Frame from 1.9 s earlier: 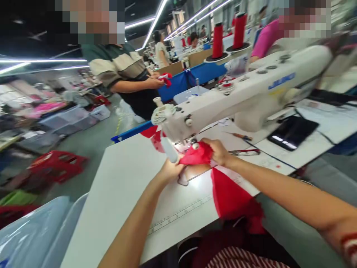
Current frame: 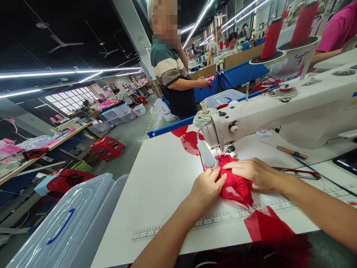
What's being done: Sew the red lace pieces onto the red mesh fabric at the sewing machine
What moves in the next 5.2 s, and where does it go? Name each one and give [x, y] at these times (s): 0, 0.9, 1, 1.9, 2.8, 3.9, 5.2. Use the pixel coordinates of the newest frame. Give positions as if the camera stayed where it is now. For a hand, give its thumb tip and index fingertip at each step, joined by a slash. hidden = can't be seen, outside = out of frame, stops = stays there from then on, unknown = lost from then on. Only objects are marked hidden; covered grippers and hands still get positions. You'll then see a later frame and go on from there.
left hand: [219, 179]/[223, 178] [217, 178]/[223, 175] stops
right hand: [237, 177]/[229, 178] [237, 176]/[231, 178] [237, 175]/[232, 177] [235, 174]/[228, 172] [237, 169]/[229, 175] [237, 167]/[232, 172] [234, 166]/[240, 174]

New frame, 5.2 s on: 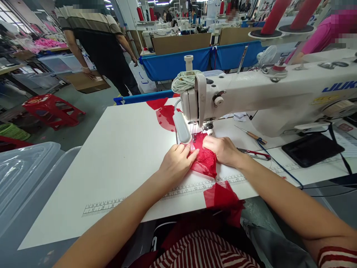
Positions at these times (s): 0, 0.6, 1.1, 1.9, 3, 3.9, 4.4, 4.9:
red lace and mesh piece: [204, 158] [203, 158] [206, 160] [203, 150] [202, 150] [202, 144] stops
left hand: [188, 155]/[194, 152] [189, 157]/[195, 150] [190, 157]/[196, 163] [202, 164]/[193, 160] [192, 153]/[190, 158] [191, 152]/[189, 151] [189, 147]/[187, 150] [194, 154]/[191, 151]
right hand: [206, 146]/[211, 154] [206, 146]/[209, 153] [209, 154]/[206, 156] [205, 148]/[209, 152] [211, 149]/[202, 145] [206, 141]/[210, 146] [214, 138]/[210, 138] [212, 139]/[214, 142]

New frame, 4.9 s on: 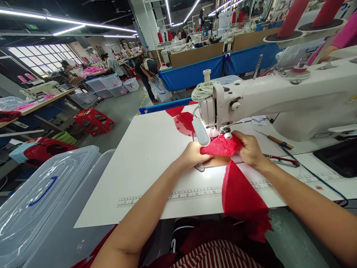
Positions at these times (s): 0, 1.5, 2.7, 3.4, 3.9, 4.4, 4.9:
red lace and mesh piece: [221, 147] [222, 163] [221, 161] [223, 163] [222, 161] [220, 159] [219, 159]
left hand: [212, 157]/[209, 154] [221, 171]/[214, 157] [220, 168]/[214, 152] [225, 175]/[215, 154] [225, 174]/[212, 155] [223, 170]/[212, 148] [206, 156]/[211, 159]
right hand: [230, 142]/[232, 145] [219, 156]/[220, 160] [221, 153]/[218, 155] [222, 151]/[220, 157] [226, 150]/[224, 157] [226, 150]/[221, 154] [224, 154]/[217, 155]

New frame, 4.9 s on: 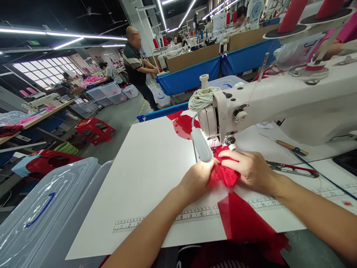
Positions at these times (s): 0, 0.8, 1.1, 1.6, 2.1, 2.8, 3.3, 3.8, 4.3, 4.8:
red lace and mesh piece: [224, 171] [220, 158] [219, 160] [221, 161] [225, 171] [225, 171] [226, 170] [224, 167] [223, 167] [221, 164]
left hand: [210, 168]/[215, 172] [214, 158]/[206, 167] [212, 161]/[208, 170] [214, 169]/[212, 174] [214, 174]/[216, 176] [237, 199]/[220, 171] [236, 199]/[221, 169] [232, 190]/[218, 165] [233, 197]/[219, 166] [230, 190]/[217, 162]
right hand: [229, 165]/[222, 166] [235, 156]/[226, 155] [225, 163]/[224, 166] [225, 164]/[229, 170] [240, 166]/[230, 169] [239, 166]/[234, 170] [236, 165]/[230, 169] [234, 161]/[227, 164] [239, 162]/[223, 162] [231, 160]/[228, 162]

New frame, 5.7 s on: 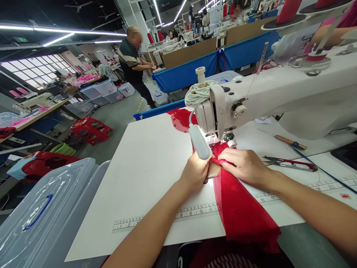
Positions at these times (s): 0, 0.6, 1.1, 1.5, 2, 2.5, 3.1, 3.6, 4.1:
red lace and mesh piece: [218, 153] [220, 156] [219, 157] [219, 156] [217, 154] [216, 151] [214, 150] [192, 145] [191, 143]
red mesh fabric piece: [243, 209] [243, 209] [243, 209] [243, 209] [244, 209] [242, 204] [241, 203] stops
left hand: [205, 160]/[214, 164] [215, 163]/[216, 165] [228, 180]/[215, 177] [238, 196]/[219, 167] [234, 190]/[217, 161] [235, 193]/[216, 160] [237, 191]/[215, 161] [236, 186]/[216, 155] [237, 193]/[217, 160]
right hand: [222, 161]/[221, 165] [233, 162]/[220, 157] [235, 165]/[231, 170] [238, 163]/[233, 169] [233, 160]/[231, 163] [230, 155]/[228, 160] [230, 153]/[225, 158] [228, 156]/[216, 155] [226, 157]/[216, 157]

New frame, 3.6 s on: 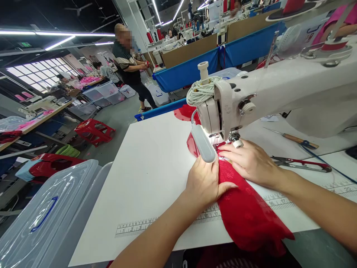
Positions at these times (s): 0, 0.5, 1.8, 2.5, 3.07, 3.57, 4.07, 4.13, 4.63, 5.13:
red lace and mesh piece: [195, 145] [193, 144] [184, 141] [190, 146] [199, 158] [200, 158] [187, 133] stops
red mesh fabric piece: [249, 207] [248, 206] [246, 217] [248, 222] [249, 222] [250, 222] [245, 203] [244, 204] [248, 201] [265, 211]
left hand: [243, 188]/[221, 156] [244, 195]/[221, 160] [214, 192]/[206, 183] [183, 140]/[186, 146] [196, 150]/[203, 150] [195, 147]/[202, 148] [184, 149]/[182, 141] [185, 150]/[184, 143] [232, 204]/[218, 208] [250, 207]/[245, 214]
right hand: [233, 156]/[220, 155] [231, 157]/[221, 157] [219, 176]/[206, 180] [212, 178]/[203, 182] [211, 179]/[203, 182] [212, 179]/[203, 182] [239, 160]/[237, 163] [242, 169]/[246, 172] [268, 194]/[270, 205] [268, 203]/[255, 197]

